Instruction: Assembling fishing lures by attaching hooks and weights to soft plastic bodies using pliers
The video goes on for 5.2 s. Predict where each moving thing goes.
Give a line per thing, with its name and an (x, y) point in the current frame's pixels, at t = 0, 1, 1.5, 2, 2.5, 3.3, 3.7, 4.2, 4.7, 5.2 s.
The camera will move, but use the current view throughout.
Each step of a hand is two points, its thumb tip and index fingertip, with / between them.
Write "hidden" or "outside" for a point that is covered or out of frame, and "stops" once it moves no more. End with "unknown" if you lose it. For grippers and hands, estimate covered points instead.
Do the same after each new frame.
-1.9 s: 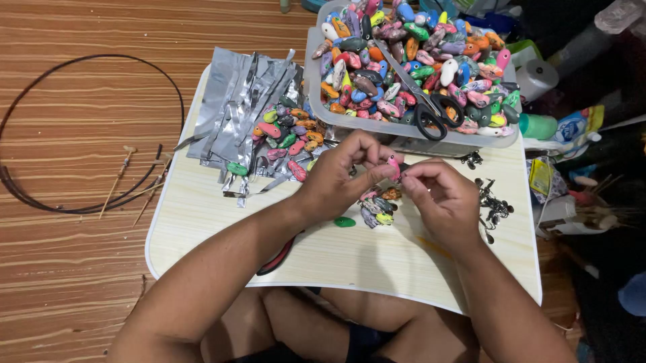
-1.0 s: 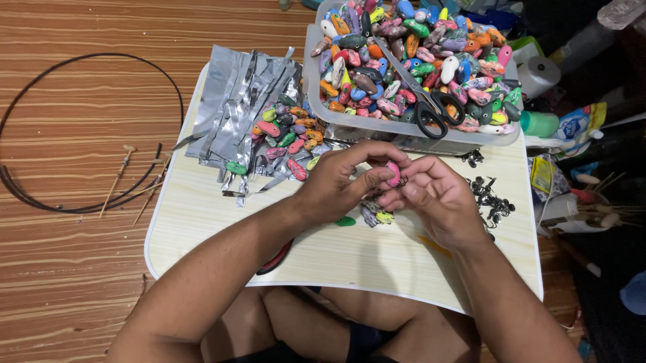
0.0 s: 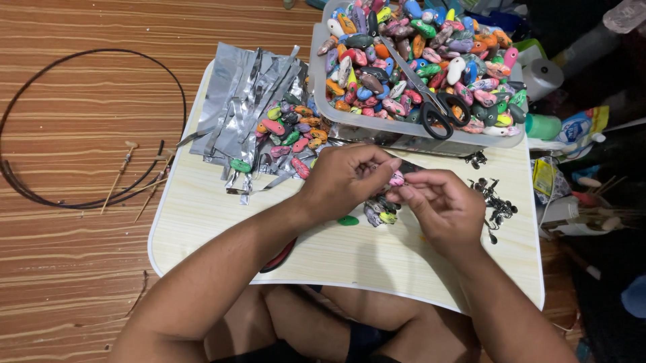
pink soft plastic lure: (396, 179) (401, 182) (405, 176) (401, 168) (405, 164) (400, 167) (399, 165) (401, 175) (408, 179) (409, 177)
left hand: (391, 168)/(393, 174) (399, 170)/(400, 172) (399, 171)/(401, 158) (391, 159)/(395, 146) (397, 180)/(404, 147) (400, 179)/(400, 153) (400, 175)/(398, 151) (403, 190)/(405, 164) (404, 186)/(411, 168) (406, 189)/(415, 165)
right hand: (407, 193)/(410, 176) (408, 193)/(417, 179) (407, 191)/(419, 175) (410, 182)/(416, 174) (416, 176)/(415, 170) (417, 171)/(411, 168) (417, 169)/(412, 168) (417, 188)/(418, 172) (424, 190)/(428, 172) (426, 192)/(432, 174)

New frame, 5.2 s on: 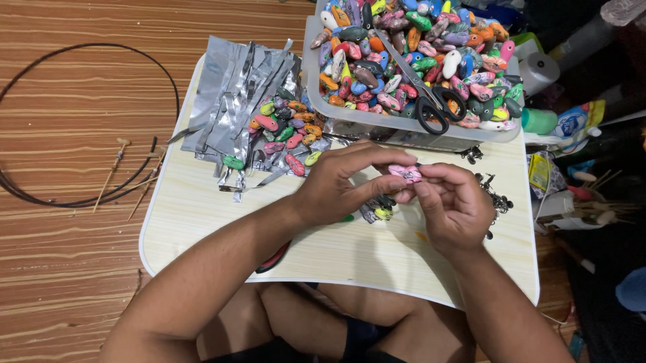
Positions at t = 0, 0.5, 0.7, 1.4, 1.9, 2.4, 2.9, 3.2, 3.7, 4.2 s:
pink soft plastic lure: (405, 172) (404, 174) (408, 169) (406, 167) (391, 159) (390, 166) (392, 168) (388, 170) (386, 171) (384, 174)
red-handled long-nose pliers: hidden hidden hidden hidden (415, 176) (433, 182) (438, 191) (428, 191) stops
left hand: (401, 185)/(410, 161) (400, 185)/(408, 162) (402, 183)/(404, 154) (395, 172)/(403, 149) (395, 177)/(399, 139) (390, 186)/(401, 155) (391, 188)/(402, 160) (391, 188)/(393, 166) (387, 185)/(388, 168) (390, 190)/(385, 173)
right hand: (422, 188)/(428, 169) (414, 190)/(426, 169) (414, 190)/(429, 169) (407, 186)/(425, 170) (423, 201)/(425, 174) (448, 201)/(442, 184) (447, 205)/(434, 182) (439, 208)/(427, 187) stops

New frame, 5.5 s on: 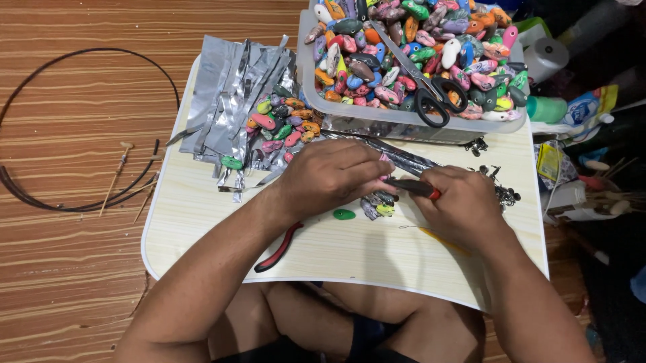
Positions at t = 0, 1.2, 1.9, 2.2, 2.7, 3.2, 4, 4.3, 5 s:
pink soft plastic lure: (385, 169) (377, 155) (381, 160) (381, 160) (379, 158) (375, 154) (373, 154) (369, 147) (391, 154)
red-handled long-nose pliers: (424, 189) (435, 179) (430, 182) (429, 183) (426, 175) (423, 175) (423, 174) (420, 171) (404, 163)
left hand: (390, 185)/(387, 169) (379, 176)/(380, 150) (382, 179)/(383, 160) (379, 176)/(385, 159) (382, 170)/(382, 157) (377, 165)/(378, 152) (375, 165)/(376, 154) (372, 158)/(373, 145) (378, 165)/(396, 141)
right hand: (417, 194)/(427, 194) (440, 192)/(436, 173) (437, 192)/(435, 174) (437, 191)/(437, 179) (434, 167)/(445, 174) (426, 177)/(438, 174) (429, 165)/(441, 173) (425, 178)/(433, 169) (399, 177)/(404, 152)

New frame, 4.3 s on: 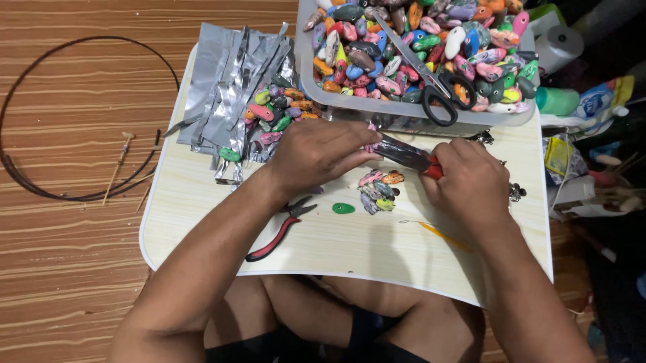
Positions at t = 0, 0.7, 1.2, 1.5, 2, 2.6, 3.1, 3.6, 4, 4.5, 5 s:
pink soft plastic lure: (371, 139) (394, 147) (394, 152) (398, 155) (398, 154) (398, 155) (403, 151) (406, 151) (404, 155) (399, 157) (405, 156)
red-handled long-nose pliers: (424, 163) (410, 157) (420, 153) stops
left hand: (374, 151)/(376, 137) (380, 158)/(399, 133) (388, 164)/(396, 135) (392, 168)/(404, 146) (393, 164)/(404, 144) (394, 165)/(404, 144) (394, 162)/(405, 138) (397, 164)/(402, 138) (398, 169)/(401, 144) stops
right hand: (429, 171)/(438, 162) (403, 170)/(408, 144) (399, 180)/(416, 146) (406, 171)/(416, 154) (408, 167)/(416, 153) (404, 168)/(416, 155) (415, 168)/(423, 152) (424, 165)/(430, 147) (419, 170)/(426, 149) (407, 169)/(413, 157) (412, 166)/(423, 149)

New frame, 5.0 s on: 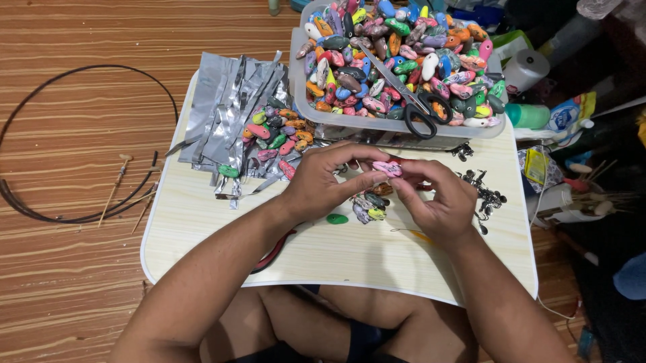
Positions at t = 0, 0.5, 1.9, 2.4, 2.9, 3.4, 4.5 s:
pink soft plastic lure: (388, 168) (388, 170) (386, 171) (385, 169) (397, 173) (391, 200) (390, 208)
left hand: (380, 180)/(384, 160) (380, 179)/(386, 159) (371, 165)/(388, 153) (368, 162)/(386, 152) (367, 168)/(381, 151) (361, 181)/(359, 175) (356, 208)/(355, 191)
right hand: (395, 177)/(404, 162) (397, 181)/(405, 167) (384, 188)/(407, 183) (390, 184)/(410, 179) (396, 185)/(404, 162) (401, 215)/(395, 200) (409, 235)/(412, 231)

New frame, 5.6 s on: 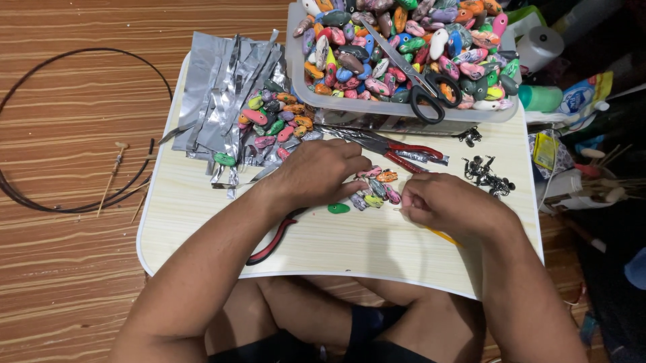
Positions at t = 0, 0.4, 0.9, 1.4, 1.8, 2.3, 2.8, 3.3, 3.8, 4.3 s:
left hand: (365, 188)/(357, 173) (364, 191)/(361, 177) (359, 203)/(358, 184) (375, 198)/(371, 175) (379, 204)/(391, 176) (373, 216)/(394, 187) (350, 179)/(358, 160) (354, 198)/(360, 183) (359, 187)/(377, 184) (359, 202)/(373, 190)
right hand: (412, 217)/(419, 213) (413, 216)/(421, 213) (416, 216)/(422, 214) (415, 220)/(422, 215) (417, 218)/(420, 214) (418, 218)/(420, 213) (415, 191)/(415, 179) (412, 183)/(411, 172) (412, 183)/(409, 174) (414, 183)/(405, 173)

